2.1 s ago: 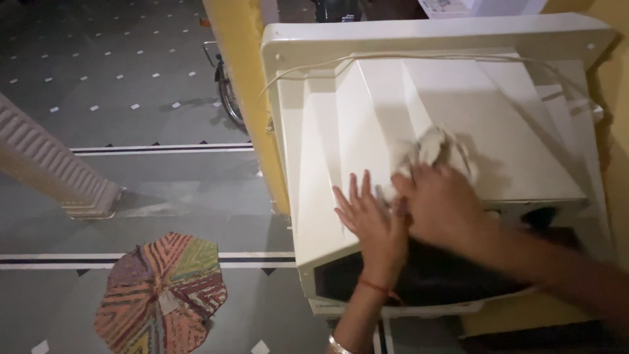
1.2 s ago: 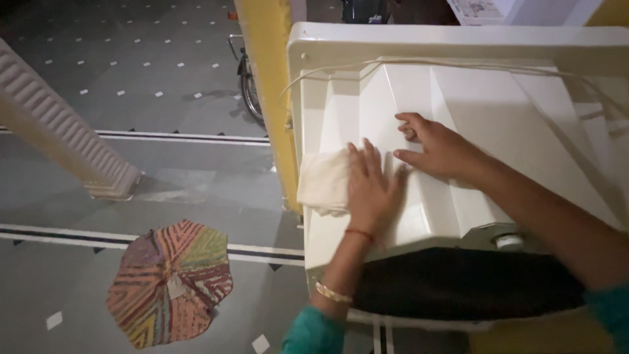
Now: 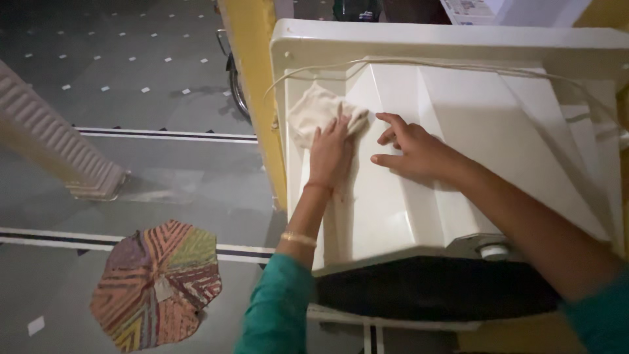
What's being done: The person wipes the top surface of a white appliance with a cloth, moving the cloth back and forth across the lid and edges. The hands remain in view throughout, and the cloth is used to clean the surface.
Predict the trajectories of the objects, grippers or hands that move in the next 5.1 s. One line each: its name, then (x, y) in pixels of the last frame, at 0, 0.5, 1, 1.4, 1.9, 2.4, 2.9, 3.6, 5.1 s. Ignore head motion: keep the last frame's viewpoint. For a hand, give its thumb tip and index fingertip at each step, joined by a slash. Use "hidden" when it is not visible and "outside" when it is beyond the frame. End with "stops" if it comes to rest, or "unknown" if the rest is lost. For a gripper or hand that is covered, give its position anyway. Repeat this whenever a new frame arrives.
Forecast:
off-white cleaning cloth: (324, 116) (326, 189) (314, 156) (313, 133) (294, 215) (357, 209) (414, 189) (505, 158) (584, 201)
left hand: (348, 140)/(347, 117) (346, 216)/(344, 196) (343, 186)/(330, 151) (325, 157)/(319, 124) (302, 240)/(295, 207) (385, 239)/(363, 201) (438, 211)/(425, 187) (465, 141)/(459, 109) (501, 174)/(475, 147)
right hand: (373, 162)/(383, 115) (368, 178)/(355, 147) (350, 179)/(337, 160) (350, 156)/(345, 143) (341, 173)/(338, 149) (334, 153)/(337, 135) (362, 142)/(339, 137) (493, 151)/(492, 102) (589, 205)/(589, 188)

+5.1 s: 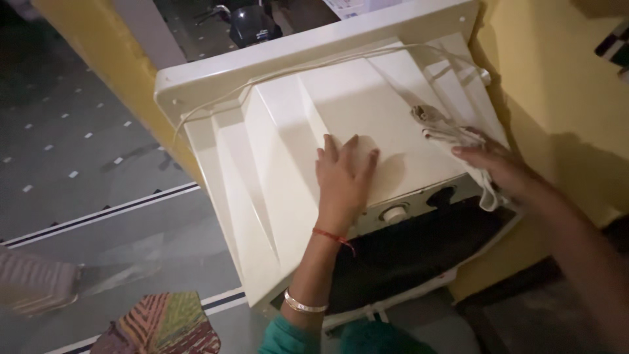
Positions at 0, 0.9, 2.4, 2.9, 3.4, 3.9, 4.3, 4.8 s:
off-white cleaning cloth: (457, 146) (377, 90) (437, 95) (479, 126) (498, 140) (471, 93) (509, 153) (471, 120)
left hand: (377, 152)/(355, 135) (453, 145)/(402, 122) (451, 134)/(422, 125) (443, 145)/(426, 134) (449, 144)/(434, 132) (467, 144)/(435, 130) (467, 145)/(434, 133) (473, 142)/(438, 131)
right hand: (457, 149)/(460, 132) (376, 92)/(379, 74) (436, 102)/(428, 77) (475, 135)/(476, 112) (491, 152)/(495, 132) (460, 103)/(476, 82) (501, 159)/(513, 137) (461, 114)/(470, 94)

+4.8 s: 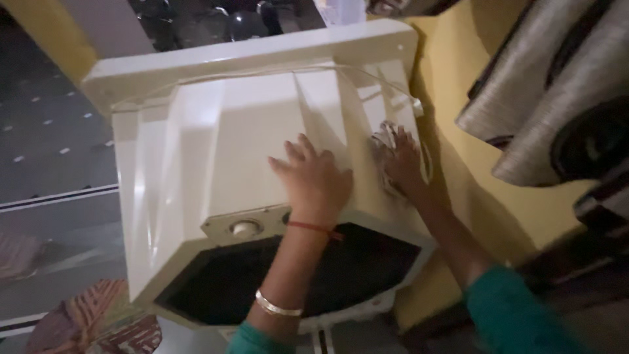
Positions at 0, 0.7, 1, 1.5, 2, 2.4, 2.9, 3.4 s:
off-white cleaning cloth: (391, 149) (346, 146) (331, 141) (328, 132) (316, 184) (299, 180) (316, 245) (226, 271)
left hand: (346, 173)/(320, 157) (339, 160)/(325, 119) (311, 154)/(286, 122) (259, 156)/(234, 158) (249, 154)/(231, 161) (246, 158)/(225, 157) (219, 184)/(215, 178) (172, 296)/(178, 289)
right hand: (380, 143)/(393, 124) (331, 161)/(323, 139) (313, 143)/(313, 123) (303, 125)/(299, 107) (302, 199)/(291, 180) (282, 215)/(279, 208) (301, 271)/(294, 260) (230, 288)/(216, 270)

